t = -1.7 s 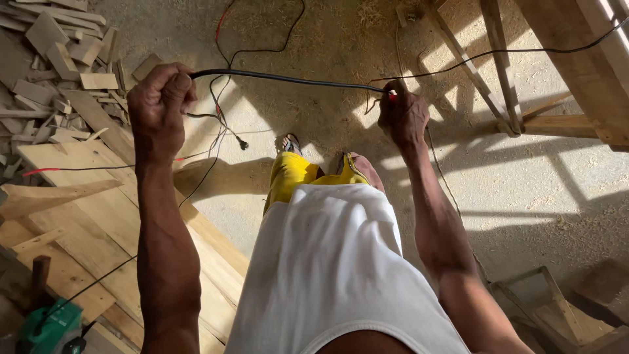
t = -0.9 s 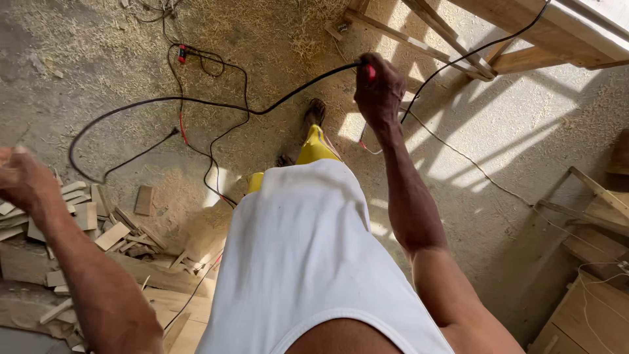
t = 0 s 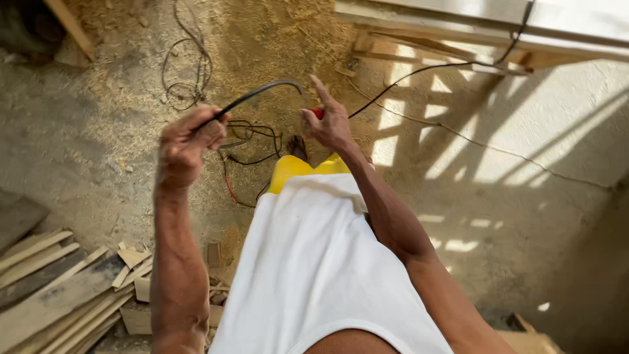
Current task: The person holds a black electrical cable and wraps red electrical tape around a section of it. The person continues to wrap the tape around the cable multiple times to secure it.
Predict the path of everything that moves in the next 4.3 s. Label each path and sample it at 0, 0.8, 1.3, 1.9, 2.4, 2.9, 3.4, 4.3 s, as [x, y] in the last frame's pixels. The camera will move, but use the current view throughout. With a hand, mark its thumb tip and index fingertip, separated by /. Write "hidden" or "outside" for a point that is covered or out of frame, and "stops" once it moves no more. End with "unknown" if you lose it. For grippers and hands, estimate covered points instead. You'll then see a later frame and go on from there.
black electrical cable: [265, 88] [250, 96] [286, 101] [315, 97] [297, 95] [243, 78] [240, 88] [260, 82]
red electrical tape roll: [317, 113] [360, 130] [378, 150] [380, 143] [361, 130] [314, 121] [335, 140] [361, 122]
left hand: [213, 125]/[224, 130] [133, 112]/[141, 111] [183, 125]/[178, 105] [261, 110]/[265, 104] [239, 108]/[245, 98] [163, 95]/[173, 90] [143, 96]/[151, 87] [176, 96]/[186, 93]
right hand: [300, 111]/[312, 72] [344, 122]/[343, 121] [364, 140]/[361, 140] [368, 130]/[363, 132] [340, 121]/[337, 94] [295, 124]/[290, 119] [317, 136]/[316, 135] [345, 118]/[349, 123]

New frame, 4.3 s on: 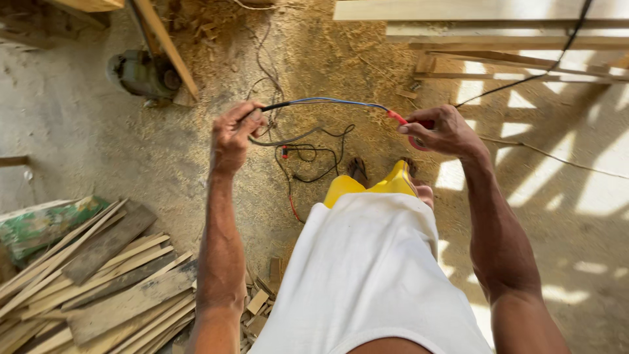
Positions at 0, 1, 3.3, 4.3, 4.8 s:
black electrical cable: [324, 99] [324, 92] [351, 180] [298, 159] [333, 106]
red electrical tape roll: [421, 135] [429, 132] [548, 190] [386, 178] [445, 94]
left hand: [258, 112]/[265, 110] [263, 110]/[270, 108] [168, 210]/[170, 223] [235, 152]/[233, 145] [294, 126]/[295, 118]
right hand: [403, 131]/[408, 136] [408, 126]/[412, 126] [574, 163]/[570, 159] [376, 179]/[374, 168] [448, 77]/[438, 71]

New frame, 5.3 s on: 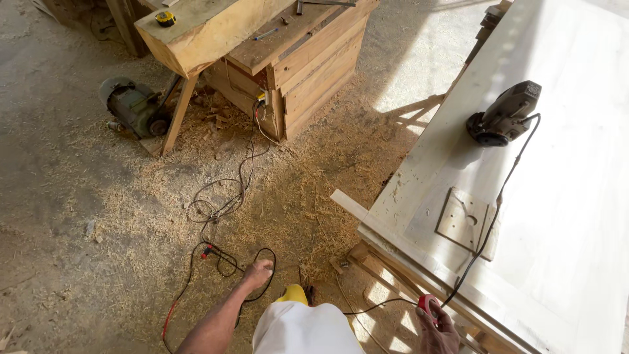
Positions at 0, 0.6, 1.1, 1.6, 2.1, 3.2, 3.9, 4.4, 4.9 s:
black electrical cable: [378, 305] [485, 260] [485, 260] [472, 223] [444, 212] [423, 208] [423, 206] [430, 210] [431, 204]
red electrical tape roll: [429, 307] [458, 282] [502, 279] [489, 260] [446, 232] [432, 227] [429, 224] [434, 226] [435, 224]
left hand: [281, 266]/[280, 254] [318, 241]/[320, 239] [488, 242]/[474, 227] [478, 232]/[473, 236] [450, 228]/[443, 219] [425, 222]/[421, 222] [425, 221]/[421, 220] [428, 223]/[423, 223] [430, 220]/[424, 217]
right hand: [421, 304]/[429, 298] [456, 285]/[454, 279] [502, 285]/[494, 274] [510, 259]/[484, 252] [455, 232]/[433, 236] [451, 226]/[435, 227] [443, 227]/[435, 222] [453, 225]/[452, 221] [453, 225]/[451, 223]

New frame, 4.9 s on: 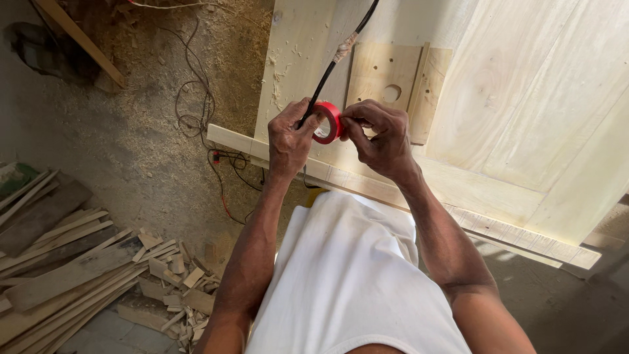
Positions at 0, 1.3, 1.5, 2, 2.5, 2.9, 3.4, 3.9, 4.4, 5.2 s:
black electrical cable: [323, 81] [317, 84] [309, 80] [326, 92] [330, 92] [333, 97] [336, 99] [320, 81] [324, 89] [342, 98]
left hand: [324, 113]/[322, 105] [316, 119]/[315, 108] [315, 120]/[312, 104] [327, 131]/[325, 124] [329, 135]/[326, 121] [328, 138]/[328, 121] [328, 136]/[329, 124] [315, 117]/[316, 101] [321, 124]/[321, 112] [329, 126]/[329, 119]
right hand: [346, 120]/[342, 118] [339, 131]/[337, 122] [329, 138]/[335, 119] [339, 120]/[333, 102] [337, 118]/[335, 110] [337, 122]/[342, 122] [336, 127]/[340, 121] [330, 130]/[334, 127] [335, 122]/[333, 120] [339, 123]/[335, 117]

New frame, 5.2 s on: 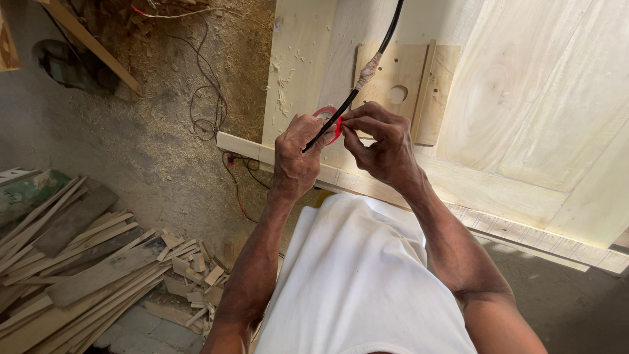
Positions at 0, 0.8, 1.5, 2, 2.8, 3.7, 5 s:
black electrical cable: [346, 102] [334, 99] [337, 98] [332, 96] [334, 98] [337, 98] [341, 100]
red electrical tape roll: [329, 125] [327, 130] [329, 132] [326, 134] [327, 137] [329, 138] [333, 138]

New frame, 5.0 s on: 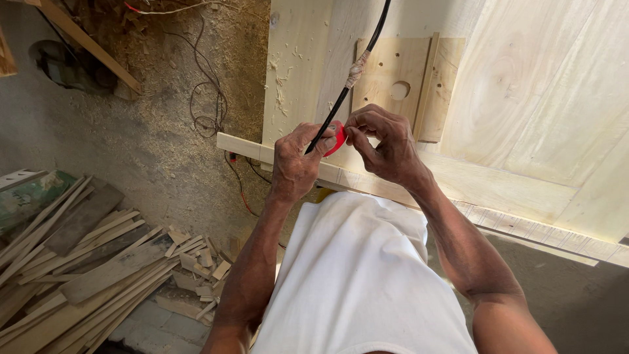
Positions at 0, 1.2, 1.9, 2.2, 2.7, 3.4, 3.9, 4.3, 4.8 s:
black electrical cable: [341, 98] [348, 103] [343, 98] [346, 102] [347, 101] [353, 103] [354, 100] [352, 100] [347, 100]

